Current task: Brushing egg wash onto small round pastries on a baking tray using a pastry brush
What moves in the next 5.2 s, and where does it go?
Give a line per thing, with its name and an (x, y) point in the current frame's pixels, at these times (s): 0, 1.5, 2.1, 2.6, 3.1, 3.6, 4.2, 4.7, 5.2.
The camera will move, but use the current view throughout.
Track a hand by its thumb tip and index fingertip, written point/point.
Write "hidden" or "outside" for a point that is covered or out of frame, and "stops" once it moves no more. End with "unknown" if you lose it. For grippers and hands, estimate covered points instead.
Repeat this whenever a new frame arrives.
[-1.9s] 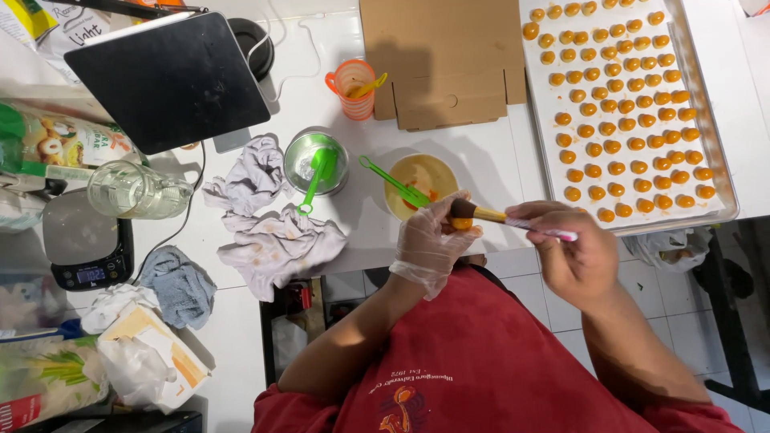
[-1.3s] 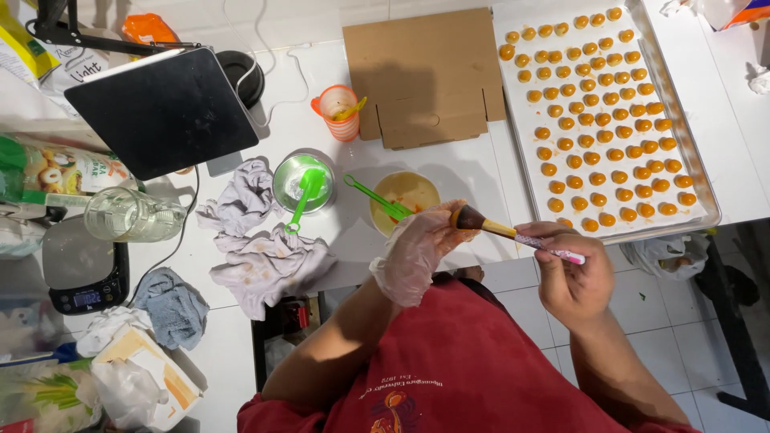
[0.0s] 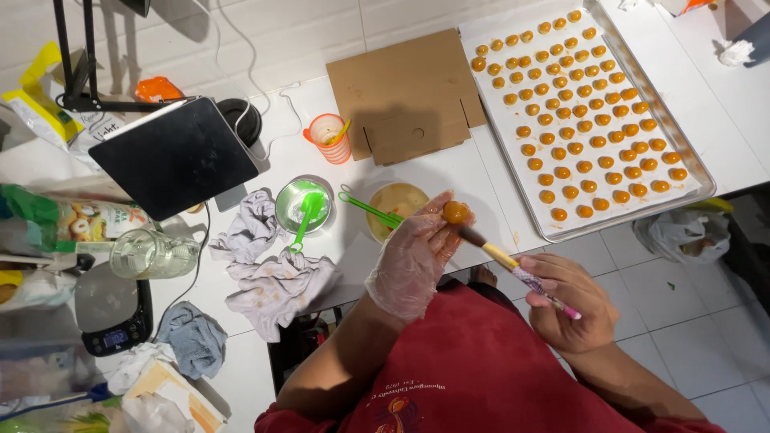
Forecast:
pastry brush with pink handle: (517, 271) (594, 177) (584, 101) (560, 94) (554, 92) (618, 78) (681, 90) (601, 107) (481, 190)
small round orange pastry: (456, 213) (510, 167) (528, 119) (523, 117) (518, 115) stops
small round orange pastry: (510, 99) (510, 99) (510, 99) (510, 99) (510, 99) (510, 99) (493, 84) (555, 94) (450, 190)
left hand: (433, 219)/(448, 192) (500, 154)/(502, 153) (524, 107)/(528, 113) (525, 107)/(508, 118) (521, 98)/(490, 111) (484, 116)/(496, 106) (486, 118)/(489, 115) (537, 124)/(543, 98) (456, 203)/(449, 183)
right hand: (522, 290)/(540, 281) (598, 186)/(609, 185) (585, 101)/(592, 101) (559, 92)/(563, 93) (554, 89)/(558, 93) (618, 78)/(626, 78) (689, 91)/(698, 90) (618, 99)/(617, 105) (500, 175)/(498, 184)

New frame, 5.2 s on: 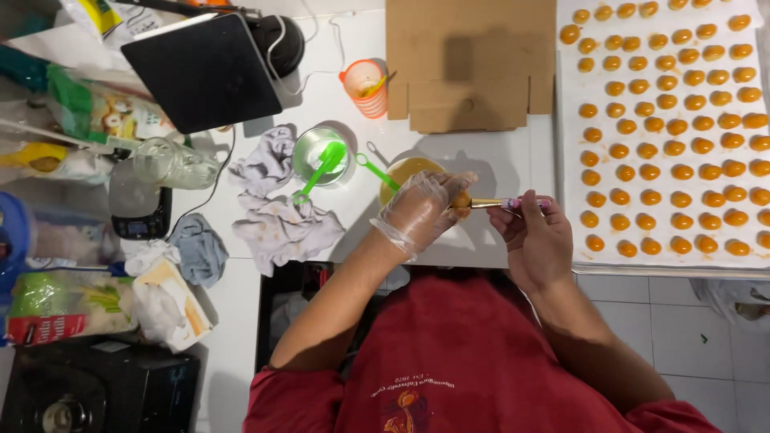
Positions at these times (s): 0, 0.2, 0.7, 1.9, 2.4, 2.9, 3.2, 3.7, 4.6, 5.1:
pastry brush with pink handle: (503, 203) (469, 213) (435, 242) hidden hidden (519, 228) (459, 225) (473, 228) (517, 245) (561, 286)
small round orange pastry: (461, 201) (415, 215) (386, 229) (373, 213) (392, 199) (405, 189) (432, 206) (444, 202) (433, 203) (533, 220)
left hand: (470, 210)/(470, 185) (443, 221)/(436, 202) (416, 240)/(408, 210) (368, 214)/(374, 199) unknown
right hand: (531, 193)/(524, 203) (500, 203)/(491, 213) (448, 251)/(456, 246) (424, 196)/(416, 194) (413, 207)/(410, 201) (524, 237)/(532, 232) (459, 237)/(468, 235) (473, 245)/(478, 239) (514, 253)/(534, 259) (536, 303)/(552, 292)

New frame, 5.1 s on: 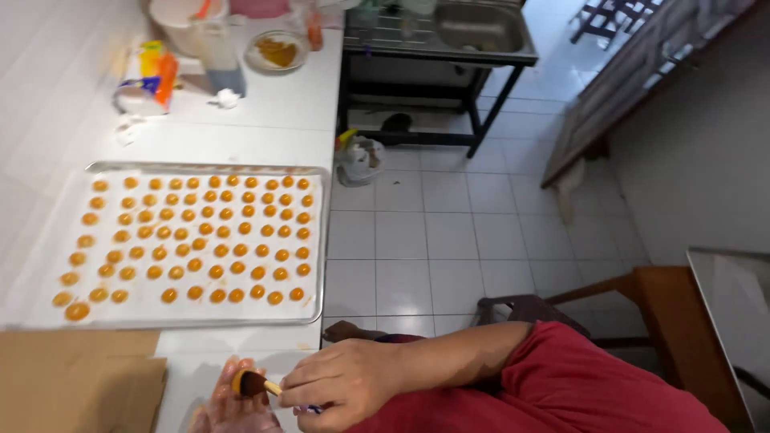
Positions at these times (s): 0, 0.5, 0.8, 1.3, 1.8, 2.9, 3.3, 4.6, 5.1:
pastry brush with pink handle: (279, 391) (279, 354) (257, 333) (243, 251) (266, 149) (296, 137) (299, 133) outside outside
small round orange pastry: (241, 382) (249, 351) (229, 341) (221, 286) (145, 298) (152, 300) hidden (139, 293) (139, 293)
left hand: (203, 408)/(233, 373) (220, 373)/(230, 340) (207, 362)/(205, 336) (196, 313)/(195, 294) (110, 300)/(128, 297) (161, 303)/(139, 286) (164, 311)/(150, 285) outside outside
right hand: (294, 414)/(284, 400) (290, 375)/(282, 361) (291, 341)/(277, 340) (266, 249)/(267, 246) (273, 151)/(281, 147) (296, 140)/(302, 129) (299, 135)/(307, 125) outside outside

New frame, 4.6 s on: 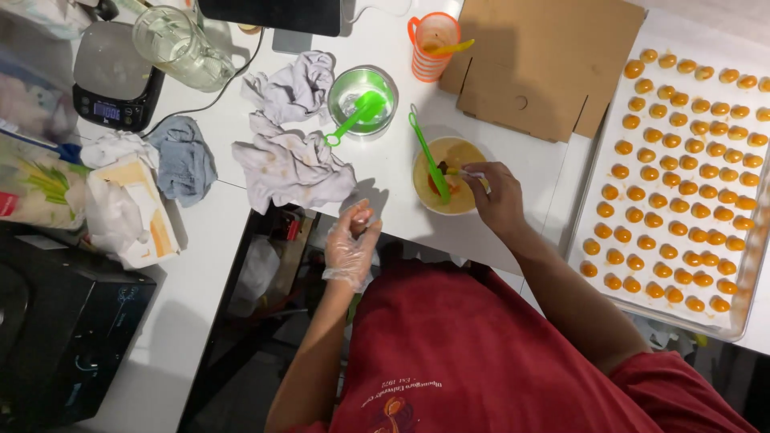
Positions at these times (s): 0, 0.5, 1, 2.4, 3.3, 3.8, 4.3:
pastry brush with pink handle: (463, 172) (467, 179) (481, 187) outside outside outside (635, 149)
left hand: (381, 222)/(366, 204) (382, 214)/(375, 194) (375, 196)/(370, 178) (564, 235)/(562, 212) (546, 236)/(544, 210) (530, 241)/(520, 222) (432, 237)/(415, 220)
right hand: (466, 173)/(469, 169) (467, 180)/(469, 176) (470, 187)/(476, 184) outside outside outside (640, 154)/(659, 153)

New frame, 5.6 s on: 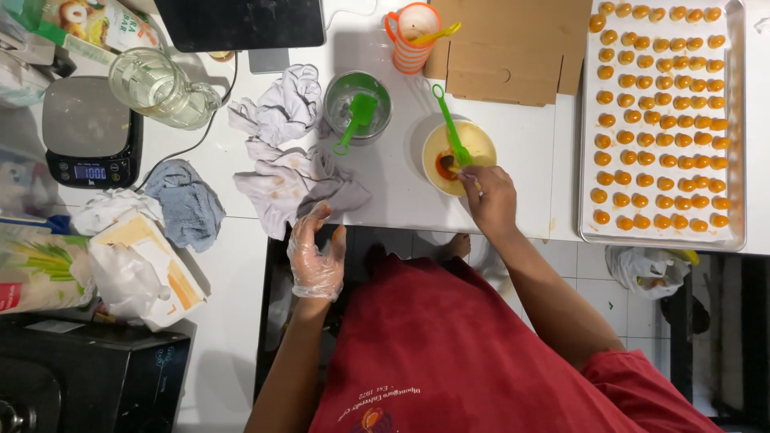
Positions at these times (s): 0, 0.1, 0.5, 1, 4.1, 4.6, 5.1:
pastry brush with pink handle: (463, 174) (463, 175) (469, 177) (492, 182) (714, 49) (713, 33) (767, 23)
right hand: (461, 177)/(465, 173) (464, 177)/(468, 174) (469, 180)/(473, 177) (491, 182)/(494, 177) (718, 48)/(732, 42) (715, 33)/(730, 19) (767, 24)/outside

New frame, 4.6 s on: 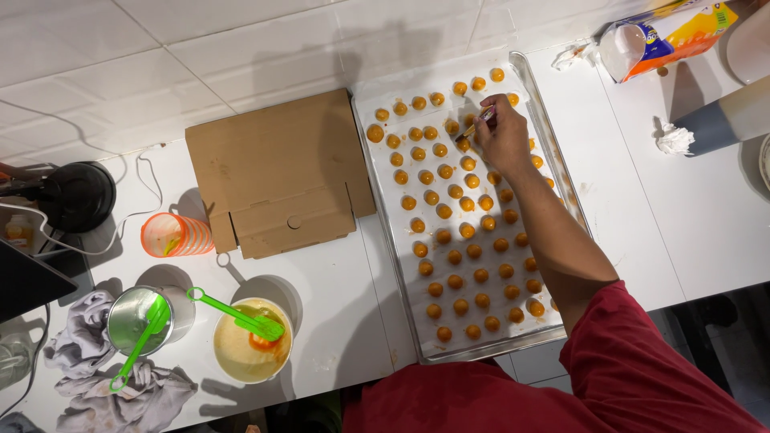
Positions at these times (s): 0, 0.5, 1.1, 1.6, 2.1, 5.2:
pastry brush with pink handle: (476, 123) (485, 130) (254, 364) (263, 370) (279, 374) (470, 145)
right hand: (479, 122)/(484, 107) (486, 130)/(497, 119) (256, 364)/(249, 362) (263, 369)/(266, 366) (284, 364)/(288, 364) (475, 145)/(486, 136)

